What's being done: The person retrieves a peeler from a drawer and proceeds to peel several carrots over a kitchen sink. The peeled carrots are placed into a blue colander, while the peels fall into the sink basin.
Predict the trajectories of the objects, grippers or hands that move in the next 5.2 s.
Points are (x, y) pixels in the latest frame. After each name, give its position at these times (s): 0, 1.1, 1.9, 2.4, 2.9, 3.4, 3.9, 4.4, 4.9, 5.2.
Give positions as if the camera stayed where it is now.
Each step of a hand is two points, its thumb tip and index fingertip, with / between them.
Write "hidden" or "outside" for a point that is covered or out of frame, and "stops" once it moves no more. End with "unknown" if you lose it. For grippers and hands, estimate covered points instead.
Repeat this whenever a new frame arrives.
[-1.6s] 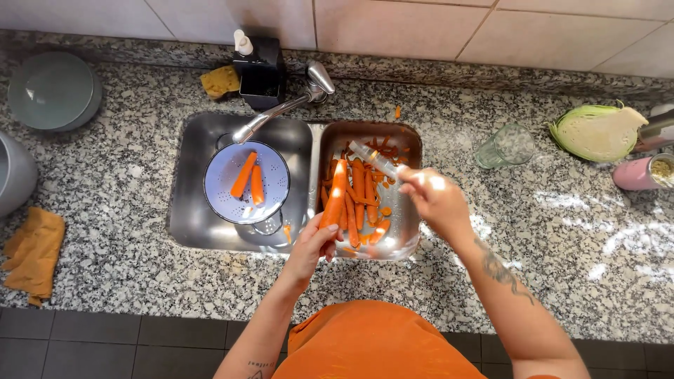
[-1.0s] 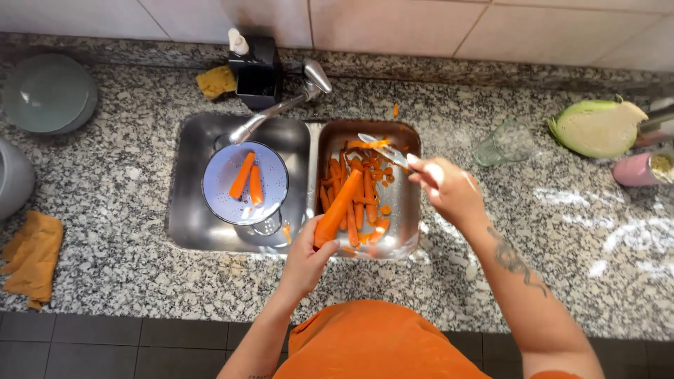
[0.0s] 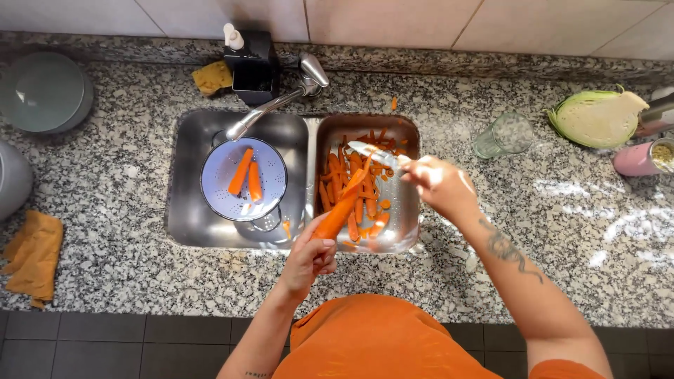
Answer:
kitchen knife with black handle: (392, 161) (364, 198) (352, 224) (403, 155) (384, 172) (356, 216) (365, 196) (396, 162) (395, 176) (391, 183)
orange carrot: (340, 210) (339, 198) (335, 201) (335, 209) (341, 208) (338, 199) (328, 202) (332, 211) (333, 200) (310, 201)
left hand: (331, 241)/(335, 210) (341, 233)/(336, 207) (343, 235)/(340, 216) (342, 241)/(337, 210) (343, 245)/(337, 206) (337, 236)/(337, 206) (326, 232)/(334, 209) (326, 243)/(333, 220) (322, 223)/(319, 198) (274, 189)/(300, 187)
right hand: (410, 179)/(403, 168) (395, 208)/(378, 196) (385, 227)/(365, 216) (412, 171)/(409, 165) (395, 187)/(390, 178) (380, 226)/(367, 212) (385, 210)/(377, 200) (398, 174)/(399, 165) (404, 194)/(401, 180) (401, 202)/(398, 188)

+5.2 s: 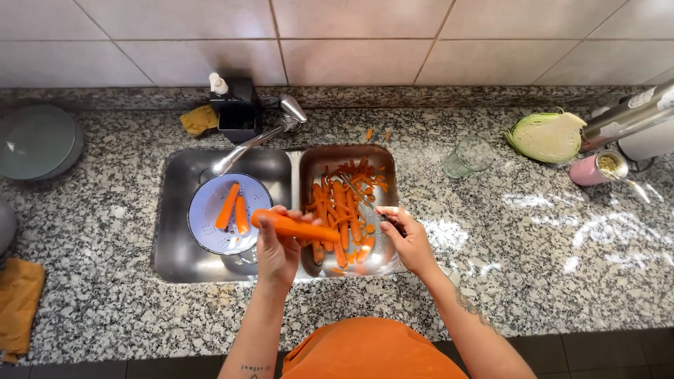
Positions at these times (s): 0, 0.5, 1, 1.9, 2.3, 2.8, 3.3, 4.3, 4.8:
kitchen knife with black handle: (371, 205) (372, 217) (376, 187) (350, 222) (373, 196) (375, 195) (376, 192) (363, 196) (346, 224)
orange carrot: (295, 226) (320, 241) (325, 243) (318, 242) (318, 240) (318, 240) (319, 237) stops
left hand: (260, 216)/(285, 213) (329, 236)/(322, 218) (340, 259)/(330, 228) (324, 240)/(324, 228) (325, 245)/(322, 224) (322, 245)/(320, 222) (320, 246)/(322, 223) (312, 236)/(321, 222) (313, 236)/(323, 225)
right hand: (381, 223)/(378, 210) (379, 231)/(376, 217) (391, 206)/(390, 197) (367, 237)/(361, 224) (383, 213)/(382, 205) (384, 211)/(383, 203) (384, 211)/(385, 200) (384, 215)/(376, 207) (368, 232)/(357, 221)

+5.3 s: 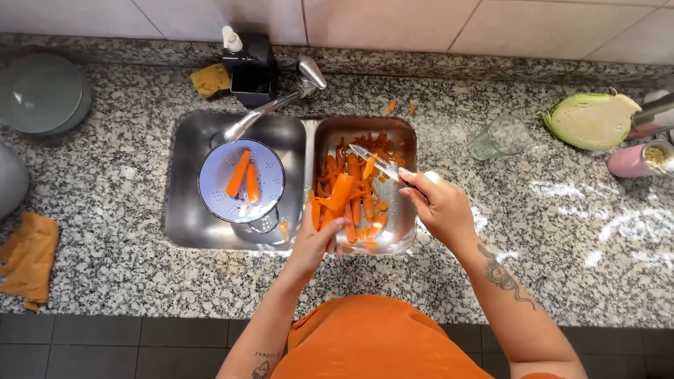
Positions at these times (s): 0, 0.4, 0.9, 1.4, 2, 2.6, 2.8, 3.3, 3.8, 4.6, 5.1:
kitchen knife with black handle: (392, 172) (365, 204) (393, 168) (381, 175) (400, 164) (380, 184) (394, 169) (400, 170) (378, 167) (409, 187) (415, 203)
orange carrot: (335, 208) (343, 211) (339, 210) (339, 209) (339, 211) (338, 212) (340, 213) (342, 211) (391, 185) (250, 179) (250, 179)
left hand: (341, 222)/(325, 203) (340, 217)/(346, 209) (330, 219)/(337, 208) (332, 221)/(343, 211) (348, 221)/(342, 202) (344, 222)/(338, 198) (343, 221)/(340, 196) (346, 215)/(345, 193) (369, 224)/(357, 184) (367, 240)/(362, 234) (366, 221)/(379, 213)
right hand: (402, 191)/(401, 178) (384, 218)/(374, 204) (407, 184)/(403, 174) (393, 193)/(387, 179) (409, 186)/(406, 175) (394, 200)/(393, 189) (401, 191)/(399, 181) (404, 187)/(405, 174) (371, 192)/(383, 180) (410, 202)/(417, 193) (422, 222)/(421, 213)

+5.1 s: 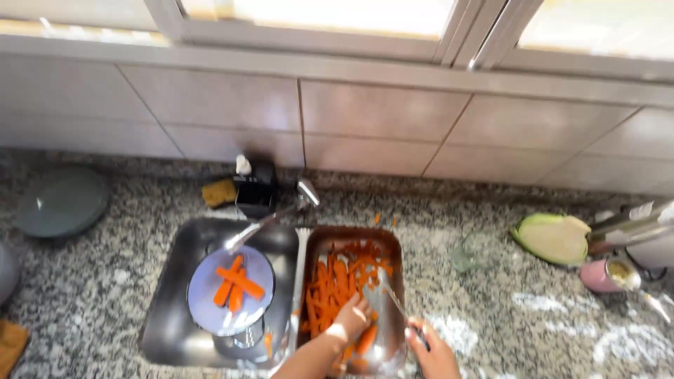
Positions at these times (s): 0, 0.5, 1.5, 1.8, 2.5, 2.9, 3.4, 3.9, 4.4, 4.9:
kitchen knife with black handle: (402, 311) (408, 309) (375, 333) (367, 310) (370, 294) (367, 304) (348, 334) (392, 266) (379, 287) (348, 337)
orange carrot: (356, 292) (356, 282) (324, 309) (350, 332) (314, 305) (337, 330) (334, 308) (324, 312) (329, 317) (331, 311)
left hand: (355, 326)/(369, 317) (328, 292)/(329, 287) (317, 316)/(317, 297) (356, 349)/(357, 317) (321, 301)/(310, 288) (318, 319)/(340, 318) (341, 353)/(326, 313) (326, 343)/(325, 320) (330, 350)/(327, 327) (336, 347)/(330, 320)
right hand: (410, 332)/(409, 321) (407, 316)/(408, 318) (383, 305)/(372, 331) (352, 350)/(375, 325) (360, 316)/(378, 301) (373, 324)/(373, 297) (368, 351)/(365, 327) (402, 287)/(406, 282) (390, 304)/(391, 294) (368, 350)/(364, 331)

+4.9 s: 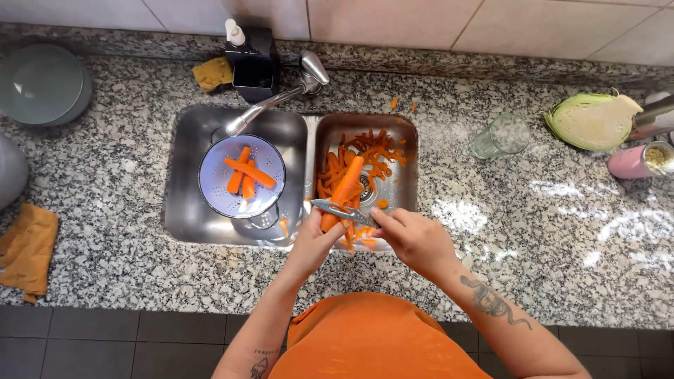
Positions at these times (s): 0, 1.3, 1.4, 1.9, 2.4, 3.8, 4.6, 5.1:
kitchen knife with black handle: (360, 217) (363, 208) (359, 212) (386, 174) (391, 164) (402, 156) (391, 182) (395, 177)
orange carrot: (342, 195) (338, 193) (342, 194) (336, 197) (336, 207) (335, 203) (324, 228) (333, 225)
left hand: (348, 225)/(341, 203) (343, 222)/(335, 194) (344, 224)/(336, 193) (328, 217)/(333, 197) (320, 232)/(334, 216) (337, 240)/(334, 206) (307, 249)/(328, 222) (325, 258)/(332, 220)
right hand: (380, 228)/(376, 211) (384, 219)/(377, 208) (380, 224)/(372, 209) (401, 192)/(398, 186) (401, 181)/(402, 173) (413, 174)/(412, 165) (397, 201)/(398, 188) (405, 192)/(403, 187)

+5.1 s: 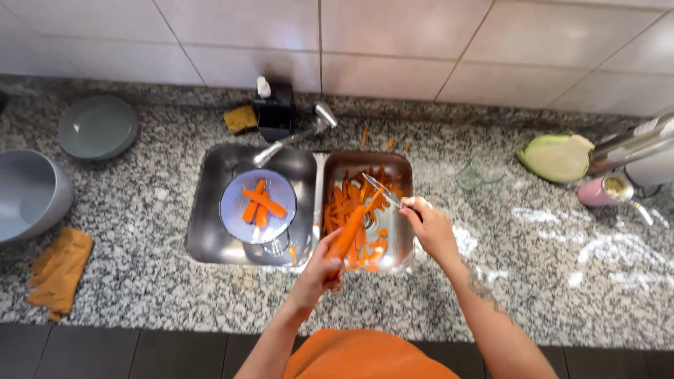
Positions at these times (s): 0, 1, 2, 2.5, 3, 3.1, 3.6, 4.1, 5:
kitchen knife with black handle: (395, 200) (401, 215) (366, 237) (370, 223) (366, 233) (365, 239) (366, 227) (396, 195) (376, 222)
left hand: (339, 262)/(343, 234) (333, 218)/(352, 231) (345, 244)/(340, 229) (348, 246)/(340, 228) (344, 241)/(345, 230) (348, 251)/(346, 234) (348, 246)/(340, 224) (342, 243)/(336, 222) (349, 248)/(345, 229)
right hand: (404, 212)/(402, 209) (390, 228)/(394, 226) (383, 251)/(377, 231) (388, 234)/(383, 219) (385, 245)/(379, 226) (382, 251)/(376, 233) (384, 239)/(377, 219) (404, 210)/(402, 197) (393, 234)/(385, 217)

